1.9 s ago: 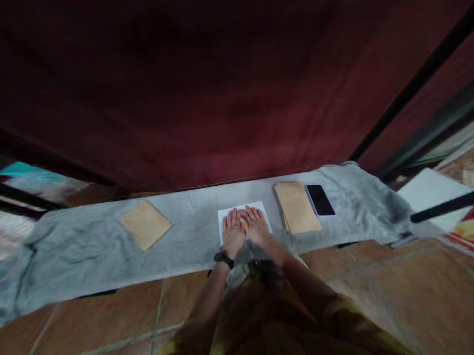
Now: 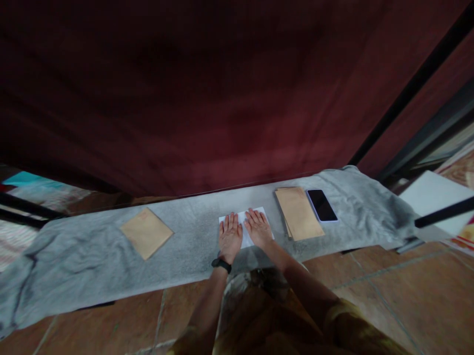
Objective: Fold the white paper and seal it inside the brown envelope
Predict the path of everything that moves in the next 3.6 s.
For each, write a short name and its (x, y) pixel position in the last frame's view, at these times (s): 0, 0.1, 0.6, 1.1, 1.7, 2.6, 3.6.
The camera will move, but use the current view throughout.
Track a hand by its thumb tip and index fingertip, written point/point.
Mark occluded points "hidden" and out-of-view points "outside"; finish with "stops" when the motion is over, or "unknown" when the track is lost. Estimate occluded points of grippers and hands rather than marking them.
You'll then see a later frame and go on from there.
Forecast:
left hand: (238, 228)/(236, 216) (235, 228)/(233, 216) (229, 230)/(223, 219) (228, 229)/(222, 220) (251, 230)/(248, 219) (246, 236)/(244, 223) (229, 242)/(223, 231)
right hand: (246, 223)/(246, 214) (248, 222)/(249, 212) (255, 222)/(259, 211) (260, 224)/(263, 213) (260, 225)/(263, 213) (255, 225)/(256, 213) (260, 233)/(262, 221)

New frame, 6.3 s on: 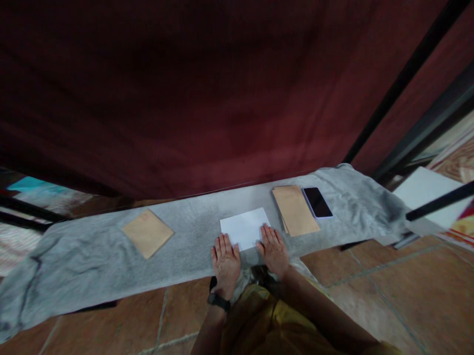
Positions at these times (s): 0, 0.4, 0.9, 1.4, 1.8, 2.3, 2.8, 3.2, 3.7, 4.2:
left hand: (234, 247)/(226, 235) (227, 250)/(219, 239) (246, 238)/(247, 225) (239, 237)/(233, 225) (230, 239)/(222, 229) (242, 232)/(239, 219) (238, 228)/(235, 217) (231, 230)/(225, 220) (238, 230)/(231, 219) (244, 229)/(243, 219)
right hand: (259, 244)/(261, 228) (263, 244)/(267, 228) (248, 234)/(246, 225) (254, 232)/(256, 220) (260, 232)/(264, 219) (248, 226)/(249, 217) (247, 223)/(248, 213) (255, 220)/(259, 209) (258, 221)/(263, 210) (246, 224)/(245, 213)

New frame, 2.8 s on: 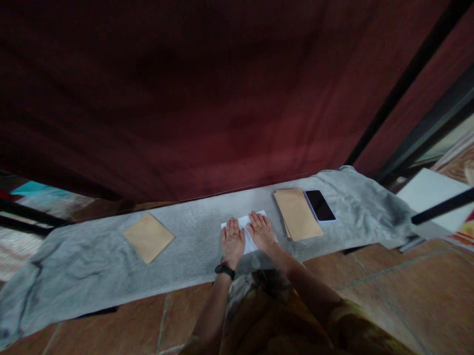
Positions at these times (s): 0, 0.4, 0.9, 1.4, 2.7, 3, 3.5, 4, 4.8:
left hand: (240, 232)/(236, 221) (233, 234)/(226, 224) (239, 234)/(232, 223) (246, 233)/(244, 223) (234, 244)/(226, 231) (247, 255)/(249, 238) (249, 258)/(242, 242) unknown
right hand: (249, 227)/(250, 216) (257, 224)/(261, 213) (260, 225)/(265, 214) (247, 228)/(247, 217) (260, 234)/(262, 221) (250, 250)/(249, 237) (264, 249)/(266, 233) (270, 251)/(273, 234) (264, 235)/(267, 241)

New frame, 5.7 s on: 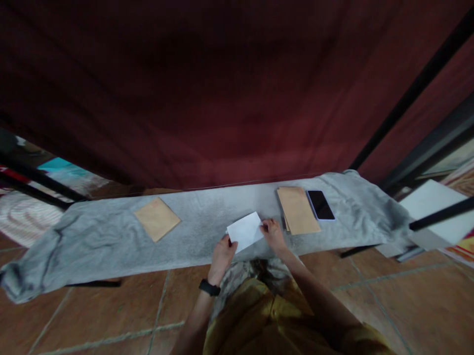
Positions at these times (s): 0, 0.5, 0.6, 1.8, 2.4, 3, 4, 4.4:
left hand: (235, 245)/(236, 243) (236, 246)/(230, 231) (236, 245)/(234, 231) (242, 248)/(235, 234) (250, 238)/(250, 223) (240, 238)/(235, 227) (254, 253)/(251, 237) (246, 255)/(247, 240)
right hand: (264, 228)/(262, 226) (265, 230)/(265, 229) (267, 231)/(267, 227) (264, 243)/(263, 228) (249, 233)/(245, 223) (261, 233)/(262, 220) (263, 242)/(263, 227) (255, 248)/(252, 234)

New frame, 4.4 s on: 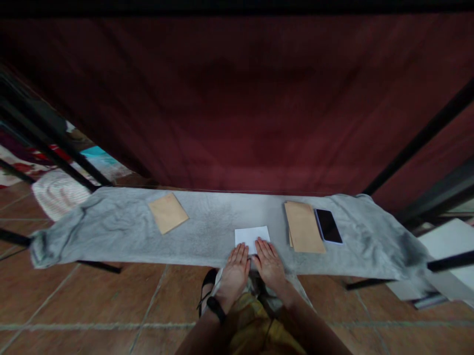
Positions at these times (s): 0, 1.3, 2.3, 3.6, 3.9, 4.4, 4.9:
white paper: (253, 241) (244, 234) (252, 238) stops
left hand: (245, 263)/(248, 248) (253, 245)/(252, 251) (257, 258)/(257, 240) (254, 242)/(252, 229) (256, 241)/(252, 229) (259, 241)/(251, 228) (263, 240)/(257, 228)
right hand: (256, 258)/(255, 243) (261, 241)/(258, 246) (258, 245)/(254, 238) (262, 243)/(259, 234) (262, 239)/(263, 228) (265, 242)/(267, 230) (272, 259)/(267, 247)

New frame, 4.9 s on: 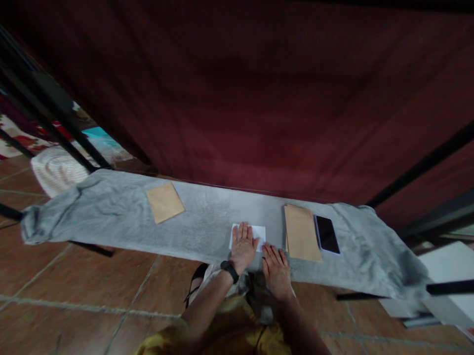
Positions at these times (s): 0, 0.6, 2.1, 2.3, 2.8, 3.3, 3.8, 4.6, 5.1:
left hand: (259, 241)/(254, 229) (271, 241)/(268, 229) (256, 250)/(252, 234) (267, 248)/(264, 235) (244, 244)/(241, 230) (246, 244)/(241, 229) (247, 244)/(242, 229) (267, 242)/(267, 231) (263, 263)/(266, 247)
right hand: (266, 262)/(262, 249) (267, 261)/(262, 251) (257, 261)/(258, 245) (259, 262)/(257, 246) (254, 253)/(257, 241) (253, 240)/(257, 229) (259, 256)/(261, 242) (264, 264)/(260, 252) (265, 267)/(261, 252)

